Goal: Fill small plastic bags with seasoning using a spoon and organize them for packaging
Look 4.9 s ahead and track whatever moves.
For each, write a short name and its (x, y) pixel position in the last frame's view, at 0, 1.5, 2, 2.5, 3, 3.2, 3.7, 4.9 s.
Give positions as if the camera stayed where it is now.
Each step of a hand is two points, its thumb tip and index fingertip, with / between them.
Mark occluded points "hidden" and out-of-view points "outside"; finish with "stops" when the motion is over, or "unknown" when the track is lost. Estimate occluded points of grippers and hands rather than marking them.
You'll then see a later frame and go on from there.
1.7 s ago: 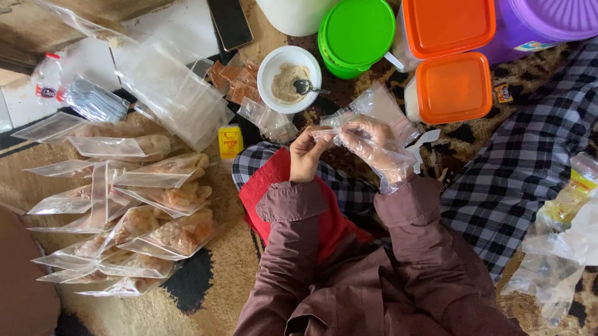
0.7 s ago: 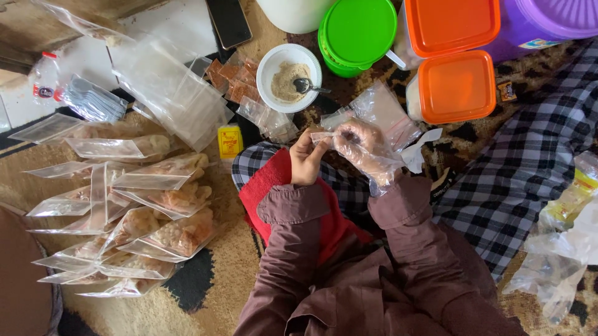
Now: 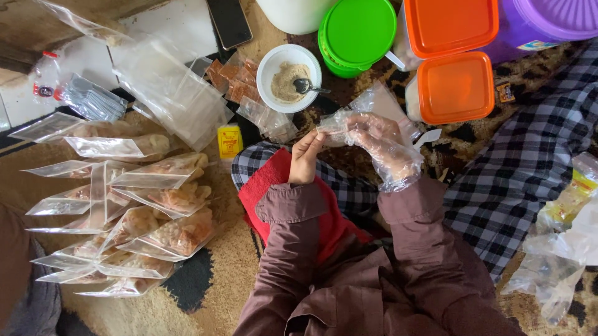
small clear bag of beige seasoning: (335, 136) (327, 123) (325, 122) (325, 122) (327, 121) (327, 120) (324, 120) (305, 126)
left hand: (320, 137)/(328, 133) (326, 131)/(314, 122) (334, 138)/(319, 120) (332, 132)/(322, 125) (331, 134)/(322, 128) (328, 134)/(321, 127) (326, 132)/(320, 129) (298, 137)/(295, 123)
right hand: (350, 132)/(349, 125) (343, 136)/(348, 129) (339, 129)/(342, 124) (343, 127)/(348, 123) (338, 131)/(343, 124) (338, 133)/(343, 124) (340, 132)/(344, 124) (398, 150)/(394, 142)

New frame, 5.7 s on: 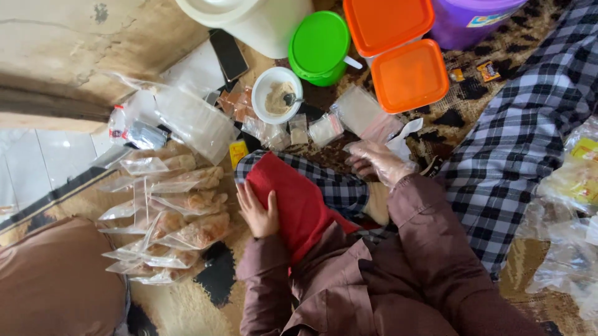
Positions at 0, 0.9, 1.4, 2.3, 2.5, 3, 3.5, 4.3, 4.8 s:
left hand: (274, 191)/(242, 179) (285, 197)/(252, 180) (289, 168)/(268, 153) (340, 139)/(330, 115) (340, 138)/(329, 117) (341, 139)/(328, 115) stops
right hand: (351, 148)/(353, 148) (359, 158)/(362, 153) (364, 153)/(369, 149) (351, 149)/(352, 147) stops

